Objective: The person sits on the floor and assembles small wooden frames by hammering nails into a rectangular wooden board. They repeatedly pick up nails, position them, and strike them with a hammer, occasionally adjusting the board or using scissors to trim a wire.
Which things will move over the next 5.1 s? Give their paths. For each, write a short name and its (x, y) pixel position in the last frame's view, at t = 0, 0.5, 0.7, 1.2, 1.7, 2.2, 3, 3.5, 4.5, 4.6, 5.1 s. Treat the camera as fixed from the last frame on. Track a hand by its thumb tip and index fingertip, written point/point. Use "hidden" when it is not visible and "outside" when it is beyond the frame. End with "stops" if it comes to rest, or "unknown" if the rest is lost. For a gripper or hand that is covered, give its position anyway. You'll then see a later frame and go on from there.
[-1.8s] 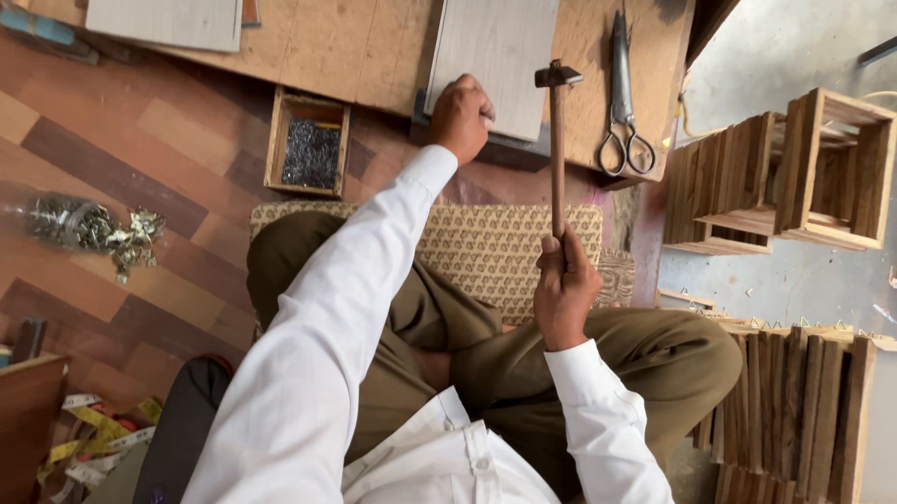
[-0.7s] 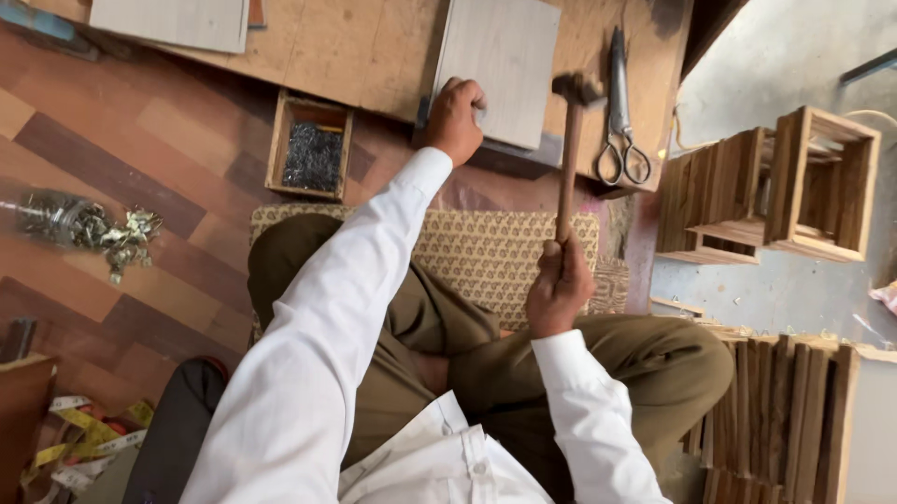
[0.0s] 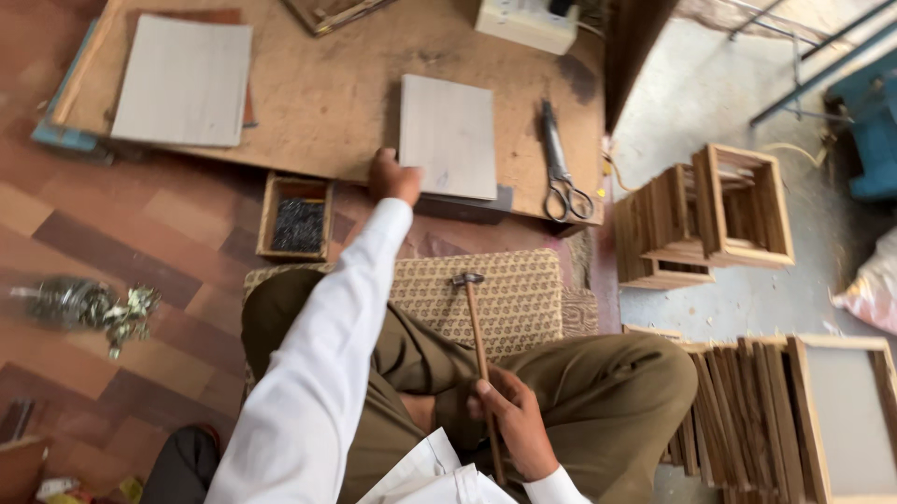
wooden frame with grey backing board: (448, 137) (553, 186) (676, 273) (852, 414) (861, 428) (861, 428) hidden hidden hidden hidden hidden
open rectangular wooden frame: (748, 204) (748, 204) (748, 204) (748, 204) (745, 206) (764, 183) (435, 154) stops
thin grey wood-grain board: (184, 81) (184, 81) (184, 81) (184, 81) (184, 81) (184, 81) (184, 81) (128, 71) (132, 65) (174, 23) (429, 93)
left hand: (419, 166)/(399, 148) (466, 228)/(467, 214) (538, 278)/(549, 254) (415, 241)/(420, 224) (381, 223)/(381, 214) (394, 218)/(394, 211) (373, 190)/(362, 182) (229, 130)/(211, 146) (203, 134)/(190, 136) (223, 128)/(210, 125) (362, 153)/(362, 143)
right hand: (484, 380)/(480, 370) (640, 306)/(608, 278) (710, 362)/(705, 338) (801, 431)/(813, 427) (715, 244)/(744, 242) (724, 226)/(730, 229) (483, 210)/(484, 181) (521, 255)/(526, 242) (508, 236)/(514, 227) (511, 234)/(517, 222) (505, 204)/(526, 177)

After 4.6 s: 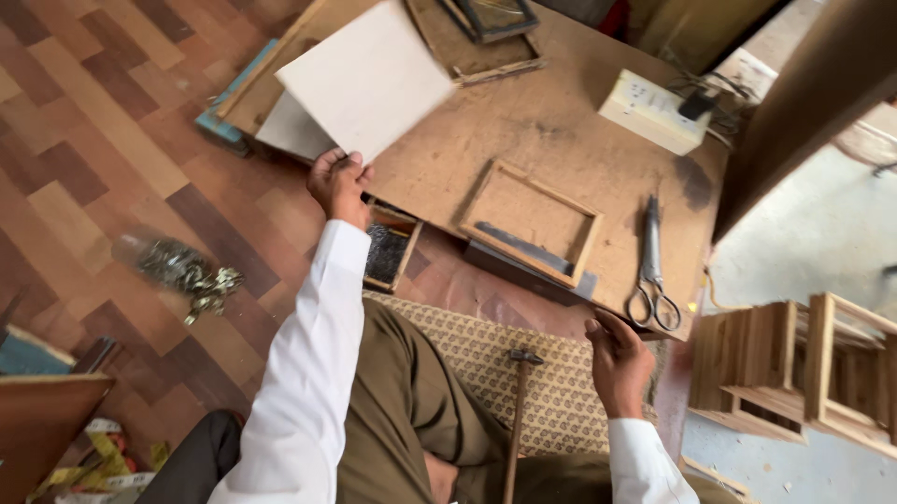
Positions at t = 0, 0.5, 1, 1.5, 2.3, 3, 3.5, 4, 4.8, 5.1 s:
thin grey wood-grain board: (366, 81) (554, 194) (534, 220) (531, 221) (531, 215) stops
left hand: (354, 155)/(345, 149) (466, 205)/(468, 196) (451, 221)/(455, 206) (450, 239)/(450, 225) (459, 238)/(455, 222) (375, 263)/(389, 259) (383, 255)/(390, 253) (407, 237)/(415, 232) (551, 261)/(557, 260) (550, 263)/(552, 263)
right hand: (590, 323)/(599, 313) (593, 292)/(621, 270) (563, 297)/(569, 280) (562, 289)/(565, 278) (565, 284)/(568, 276) (565, 275)/(565, 269) (563, 272)/(566, 269) (564, 272)/(567, 269) (568, 280)/(565, 273) (535, 377)/(558, 368)

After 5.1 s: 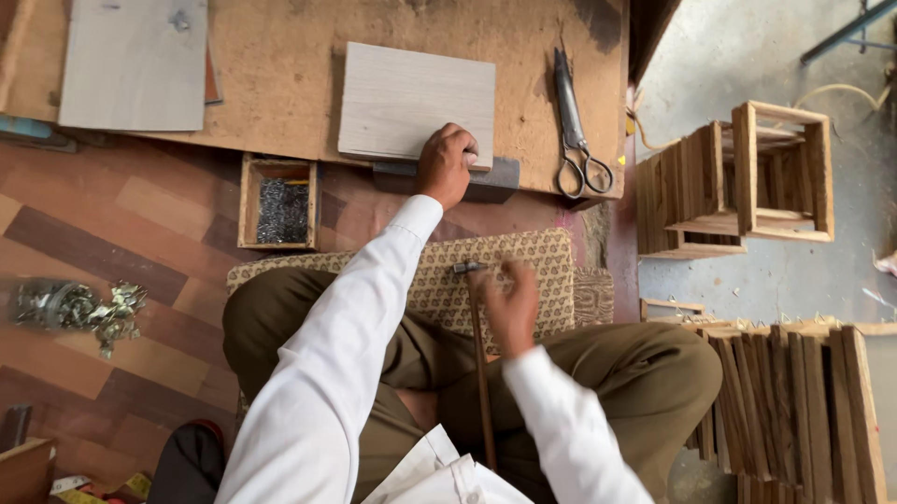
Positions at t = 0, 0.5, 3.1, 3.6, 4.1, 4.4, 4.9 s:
small hammer with wooden handle: (481, 361) (532, 264) hidden hidden hidden (516, 239) (512, 246)
right hand: (484, 274)/(505, 258) (516, 302)/(505, 298) unknown

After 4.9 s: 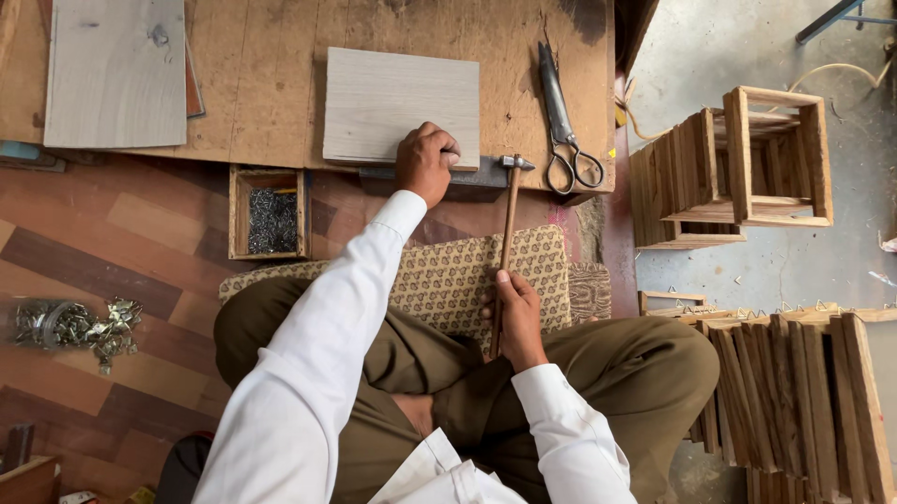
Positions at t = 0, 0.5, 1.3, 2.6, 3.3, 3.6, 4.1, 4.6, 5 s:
small hammer with wooden handle: (506, 245) (514, 241) (516, 203) (531, 233) (519, 238) stops
left hand: (452, 156)/(452, 155) (455, 159)/(456, 160) (459, 160)/(458, 162) (462, 174)/(466, 171) (277, 229)/(295, 216) (286, 225)/(293, 215) (280, 221)/(282, 218) (277, 222)/(268, 216) (277, 204)/(278, 198)
right hand: (503, 273)/(487, 273) (511, 286)/(494, 291) (524, 284)/(532, 269) (524, 278)/(510, 279) (517, 275)/(498, 276) stops

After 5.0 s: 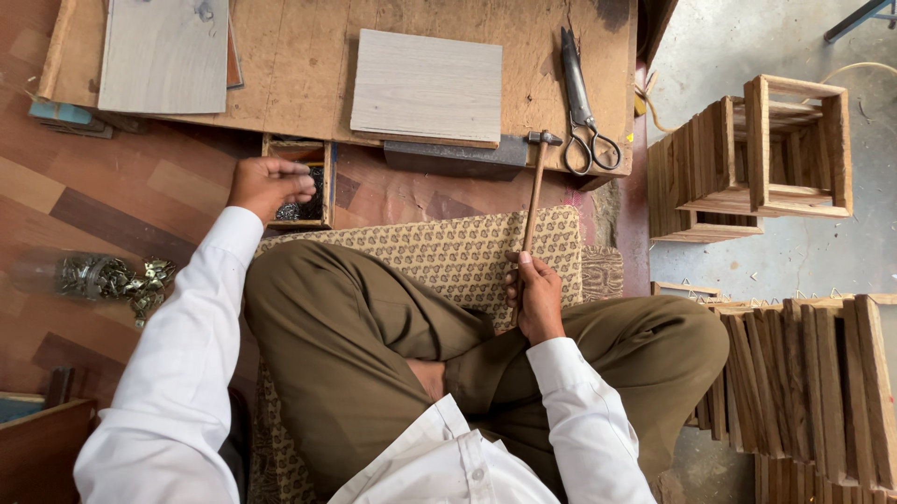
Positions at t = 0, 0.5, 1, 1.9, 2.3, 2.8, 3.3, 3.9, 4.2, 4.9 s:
small hammer with wooden handle: (531, 218) (534, 219) (533, 219) (527, 205) (520, 207) (520, 200) (537, 182) (556, 158) (555, 174) (519, 201)
left hand: (305, 178)/(306, 172) (464, 129)/(465, 132) (477, 137)/(478, 137) (482, 141)/(482, 141) (478, 141)/(480, 140) (479, 140)/(480, 142) (473, 139)/(475, 139) (461, 135)/(462, 134) (463, 136)/(465, 133) (366, 117)/(361, 104)
right hand: (526, 254)/(507, 256) (527, 255)/(510, 258) (525, 258)/(508, 261) (527, 263)/(526, 260) (522, 265)/(526, 259) (528, 262)/(539, 251) (543, 255)/(550, 243) (550, 245)/(555, 232) (553, 251)/(555, 241) (530, 255)/(535, 256)

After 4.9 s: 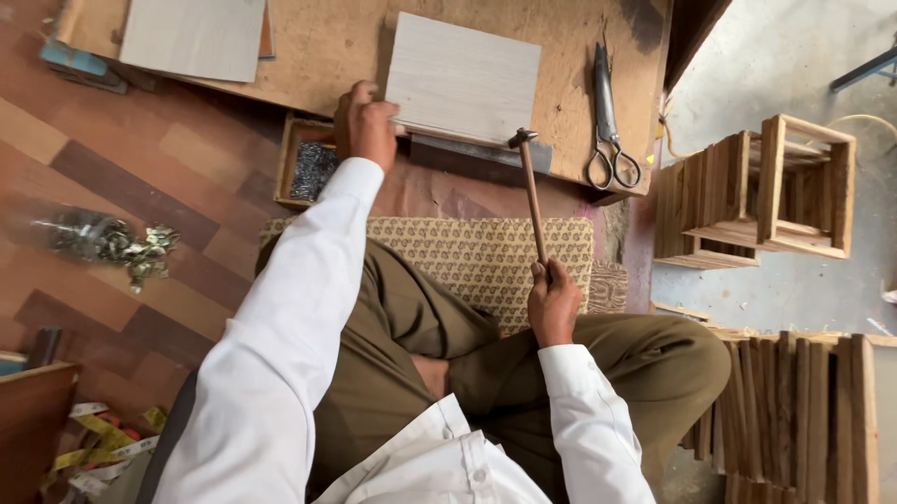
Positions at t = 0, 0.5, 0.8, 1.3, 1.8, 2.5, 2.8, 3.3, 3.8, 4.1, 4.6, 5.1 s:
small hammer with wooden handle: (534, 210) (500, 195) (503, 196) (498, 198) (499, 195) (499, 196) (499, 193) (498, 195) (502, 194) (502, 195) (503, 201) (505, 192)
thin grey wood-grain board: (461, 78) (488, 85) (496, 87) stops
left hand: (392, 108)/(389, 94) (425, 135)/(424, 133) (430, 137)/(430, 129) (315, 168)/(324, 162) (314, 183)/(325, 176) (324, 172)/(330, 170) (315, 184)/(324, 178) (326, 159)/(330, 151) (419, 118)/(428, 112) (444, 127)/(448, 128) (449, 133)/(451, 133) (454, 134)/(454, 135)
right hand: (539, 264)/(543, 265) (512, 253)/(514, 251) (511, 251)/(512, 252) (509, 252)/(511, 251) (508, 252)/(510, 248) (507, 250)/(511, 247) (508, 249)/(510, 246) (507, 248)/(511, 246) (509, 249)/(513, 248) (510, 251)/(514, 250) (509, 256)/(513, 255) (515, 254)/(521, 244)

